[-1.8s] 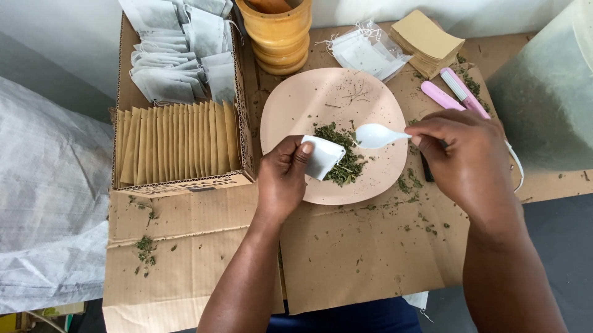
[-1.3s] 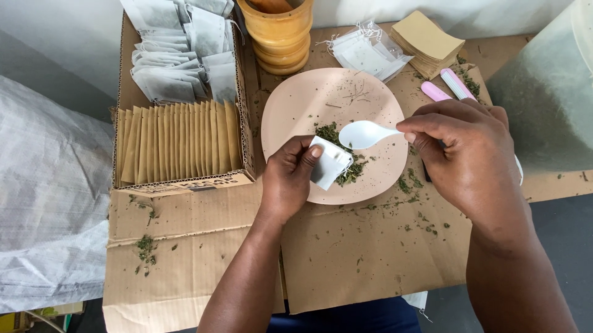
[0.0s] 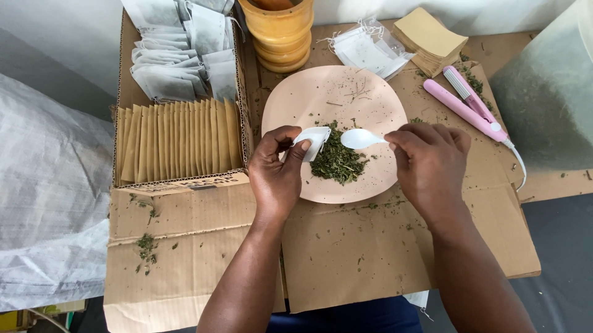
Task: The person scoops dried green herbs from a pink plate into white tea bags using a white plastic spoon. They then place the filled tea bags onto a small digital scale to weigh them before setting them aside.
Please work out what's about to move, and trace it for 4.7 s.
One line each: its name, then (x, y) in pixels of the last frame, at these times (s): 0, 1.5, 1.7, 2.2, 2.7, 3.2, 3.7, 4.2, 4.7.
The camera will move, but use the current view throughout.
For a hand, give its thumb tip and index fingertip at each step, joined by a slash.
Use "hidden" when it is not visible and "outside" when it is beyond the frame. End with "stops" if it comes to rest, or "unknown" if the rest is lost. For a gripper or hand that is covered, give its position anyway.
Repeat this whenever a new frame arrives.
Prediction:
white plastic spoon: (376, 140) (366, 137) (374, 132) (361, 142) (367, 140) (372, 140) (372, 141) (382, 123) (374, 126)
white tea bag: (312, 142) (308, 141) (309, 141) (308, 141) (309, 141) (312, 143) (312, 144) (323, 155) (331, 163)
left hand: (306, 143)/(296, 134) (302, 141)/(293, 131) (303, 141)/(292, 130) (304, 141)/(293, 131) (304, 141)/(293, 131) (305, 142)/(295, 132) (308, 144)/(297, 132) (319, 151)/(312, 138) (326, 157)/(319, 140)
right hand: (395, 142)/(389, 139) (385, 138)/(376, 136) (391, 133)/(383, 131) (375, 140)/(367, 139) (382, 137)/(375, 138) (387, 136)/(381, 137) (388, 140)/(380, 138) (402, 122)/(395, 115) (395, 121)/(387, 116)

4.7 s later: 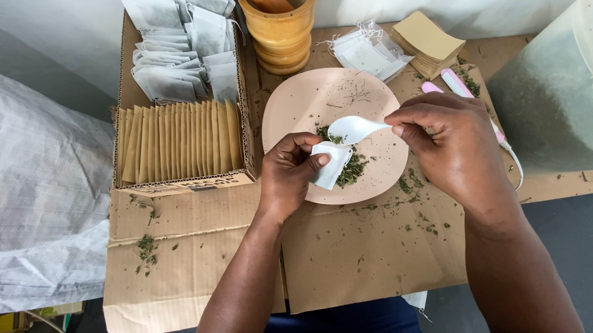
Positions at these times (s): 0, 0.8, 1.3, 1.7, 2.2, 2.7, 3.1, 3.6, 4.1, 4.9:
white plastic spoon: (374, 127) (370, 132) (362, 133) (358, 135) (376, 135) (348, 139) stops
white tea bag: (331, 164) (332, 165) (325, 158) (325, 156) (319, 157) (325, 158) (335, 150) (336, 155) (337, 156) (321, 148)
left hand: (326, 157)/(319, 141) (327, 157)/(319, 141) (316, 146)/(315, 139) (314, 146)/(315, 138) (299, 140)/(304, 139) (306, 142)/(310, 142) (320, 146)/(327, 142) (328, 155)/(328, 147) (341, 161)/(336, 143) (315, 143)/(313, 137)
right hand: (395, 122)/(387, 117) (392, 129)/(383, 126) (393, 124)/(373, 132) (384, 126)/(372, 133) (391, 137)/(384, 133) (353, 147)/(349, 140) (349, 145)/(345, 140) (354, 148)/(356, 140) (355, 147)/(357, 141) (474, 151)/(467, 144)

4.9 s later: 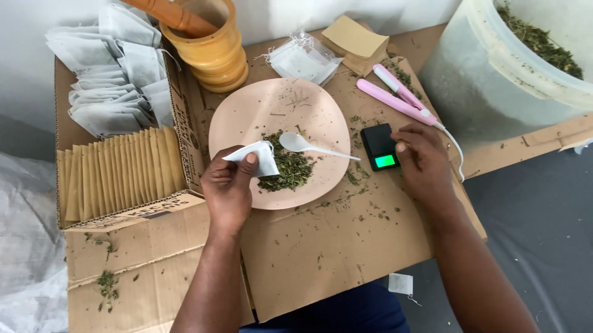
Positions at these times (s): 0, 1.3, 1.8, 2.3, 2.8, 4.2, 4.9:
white tea bag: (258, 158) (260, 163) (262, 165) (263, 165) (264, 165) (266, 166) (273, 170)
left hand: (250, 155)/(249, 149) (256, 159)/(254, 154) (256, 160)/(255, 154) (257, 159)/(256, 155) (257, 160)/(256, 155) (261, 160)/(259, 156) (269, 166)/(267, 160)
right hand: (401, 138)/(395, 133) (402, 138)/(382, 137) (437, 138)/(399, 145) (426, 136)/(396, 151) (420, 135)/(396, 151) (449, 136)/(408, 143) (312, 181)/(310, 159)

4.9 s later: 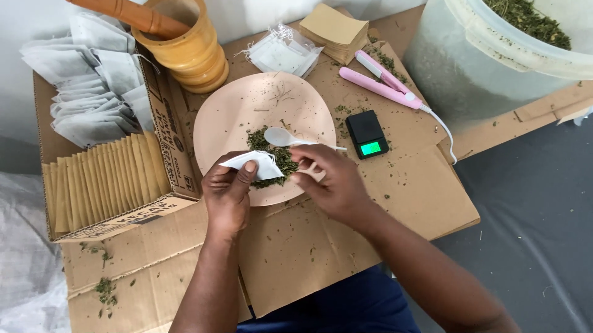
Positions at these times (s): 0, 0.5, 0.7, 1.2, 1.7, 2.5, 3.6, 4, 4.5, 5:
white tea bag: (258, 165) (263, 166) (261, 165) (263, 167) (268, 173) (372, 115) (364, 120) stops
left hand: (253, 161)/(251, 155) (261, 161)/(259, 156) (260, 161)/(259, 156) (263, 164)/(260, 160) (268, 167)/(264, 165) (256, 165)/(254, 154) stops
right hand: (297, 174)/(293, 151) (280, 166)/(280, 143) (282, 163)/(280, 144) (279, 161)/(278, 145) (274, 160)/(275, 151) (384, 109)/(392, 91) (374, 112)/(381, 99) (391, 102)/(390, 95) (398, 97)/(393, 95) (399, 96)/(393, 95)

